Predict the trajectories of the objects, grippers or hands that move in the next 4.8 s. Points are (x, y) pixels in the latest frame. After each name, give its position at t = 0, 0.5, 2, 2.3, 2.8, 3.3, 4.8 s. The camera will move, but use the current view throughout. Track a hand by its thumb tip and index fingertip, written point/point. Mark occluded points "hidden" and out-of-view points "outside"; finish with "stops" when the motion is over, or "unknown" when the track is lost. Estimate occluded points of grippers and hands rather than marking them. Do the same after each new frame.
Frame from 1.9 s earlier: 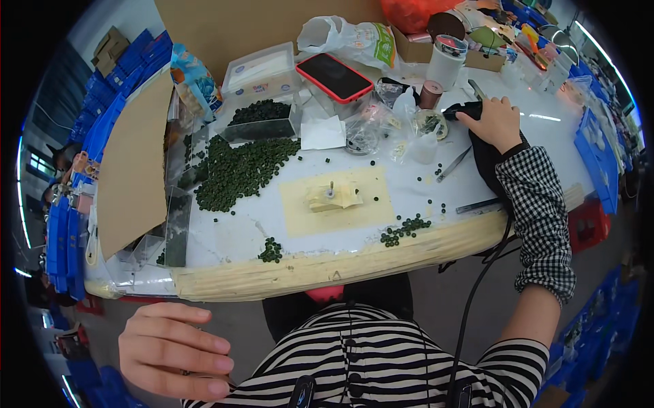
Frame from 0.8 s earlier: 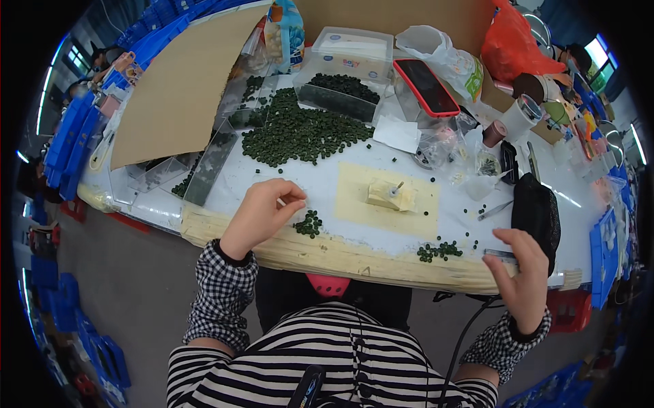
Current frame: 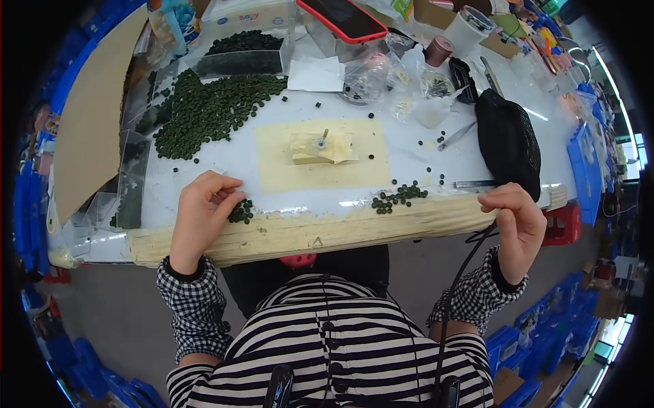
thin wooden-handled glue needle: (325, 135) (325, 135) (325, 135) (325, 135) (325, 135) (325, 135) (303, 164)
left hand: (236, 195)/(237, 185) (233, 194)/(230, 190) (230, 183)/(228, 179) (233, 191)/(233, 181) (274, 216)/(274, 207) (277, 182)/(290, 168) (281, 185)/(294, 169)
right hand: (492, 211)/(487, 200) (475, 277)/(477, 276) (389, 198)/(392, 196) (384, 190)/(389, 186) (376, 195)/(382, 190) (348, 140)/(351, 132) (316, 147)/(315, 148)

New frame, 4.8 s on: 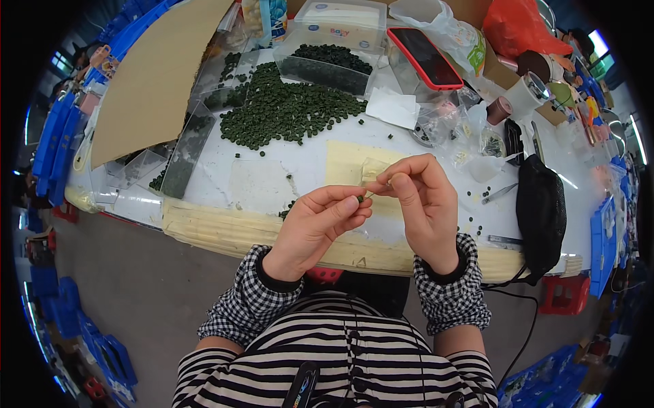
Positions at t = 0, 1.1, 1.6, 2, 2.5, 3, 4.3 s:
thin wooden-handled glue needle: (380, 188) (394, 165) stops
small dark green bead: (361, 199) (349, 205) (346, 208) (346, 205) (355, 209) (362, 215) (365, 215)
small dark green bead cap: hidden hidden hidden hidden (401, 213) (372, 211) (367, 214)
left hand: (347, 200)/(362, 190) (337, 204)/(347, 196) (335, 207)/(345, 201) (334, 205)/(345, 196) (344, 212)/(354, 201) (351, 219)/(358, 209) (353, 224)/(360, 210)
right hand: (395, 176)/(392, 176) (407, 172)/(411, 157) (440, 222)/(443, 218) (428, 227)/(431, 225) (406, 223)/(404, 207) (374, 220)/(374, 209) (369, 232)/(368, 214)

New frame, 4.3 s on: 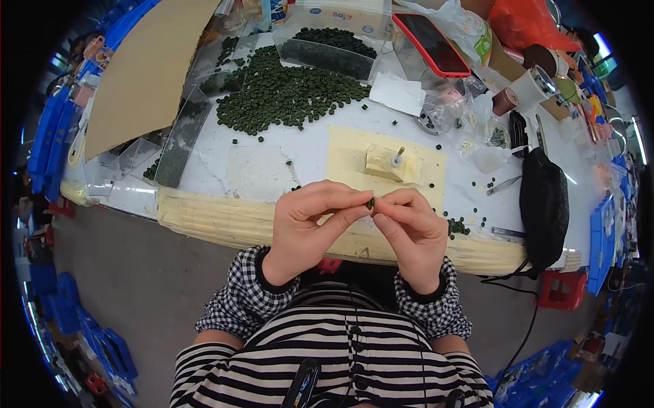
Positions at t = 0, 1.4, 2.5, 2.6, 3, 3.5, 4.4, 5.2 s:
small dark green bead: (370, 204) (364, 206) (363, 206) (363, 206) (363, 207) (362, 208) (330, 181) (330, 181)
small dark green bead cap: (372, 203) (367, 206) (365, 206) (365, 206) (365, 207) (364, 208) (330, 181) (330, 181)
left hand: (357, 213)/(365, 199) (353, 213)/(358, 201) (352, 214)/(357, 201) (352, 214)/(357, 201) (353, 215)/(358, 202) (351, 215)/(357, 203) (310, 175)/(318, 165) (326, 188)/(331, 184)

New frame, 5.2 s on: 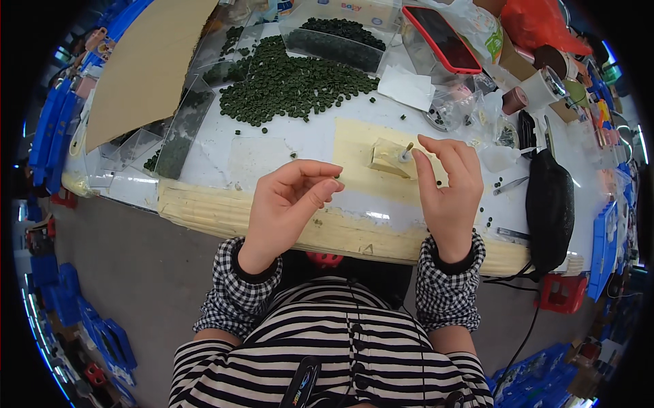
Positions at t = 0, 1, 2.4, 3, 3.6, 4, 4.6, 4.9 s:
thin wooden-handled glue needle: (409, 147) (393, 191) (409, 147) stops
small dark green bead: (336, 181) (367, 201) (360, 193) (369, 205) (375, 207) (378, 202) (374, 201) (371, 200)
small dark green bead cap: hidden hidden hidden (392, 205) (383, 202) (380, 201) (376, 201) (373, 199)
left hand: (332, 183)/(337, 178) (355, 202)/(369, 188) (347, 198)/(358, 183) (361, 211)/(367, 196) (365, 217)/(370, 201) (364, 215)/(372, 200) (360, 209)/(371, 196) (361, 208)/(369, 193)
right hand: (421, 155)/(426, 144) (411, 180)/(407, 175) (434, 222)/(436, 217) (393, 213)/(398, 203) (383, 212)/(384, 201) (382, 213)/(384, 202) (382, 220)/(381, 201) (380, 222)/(377, 203)

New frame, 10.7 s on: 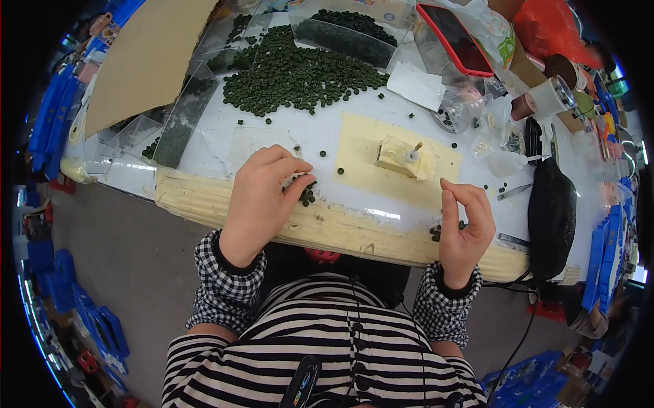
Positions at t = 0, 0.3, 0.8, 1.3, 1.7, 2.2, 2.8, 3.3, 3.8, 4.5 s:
thin wooden-handled glue needle: (418, 147) (418, 147) (418, 148) (410, 193) (403, 191) (421, 147) stops
small dark green bead: hidden hidden (360, 183) (377, 196) (376, 196) (367, 190) (368, 187) (377, 198) (382, 200) (385, 197)
small dark green bead cap: hidden hidden hidden hidden hidden hidden hidden (419, 206) (390, 195) (388, 196)
left hand: (304, 176)/(305, 167) (312, 183)/(313, 175) (345, 178)/(367, 177) (362, 195)/(381, 185) (362, 198)/(379, 182) (352, 194)/(366, 178) (354, 192)/(368, 177) (368, 204)/(376, 189) (373, 211)/(377, 191) (370, 210)/(378, 195)
right hand: (446, 193)/(446, 182) (447, 188)/(449, 179) (429, 154)/(434, 148) (427, 184)/(424, 178) (419, 182)/(417, 179) (426, 148)/(433, 150) (456, 220)/(462, 215) (423, 212)/(429, 207) (390, 202)/(396, 196) (390, 204)/(394, 195)

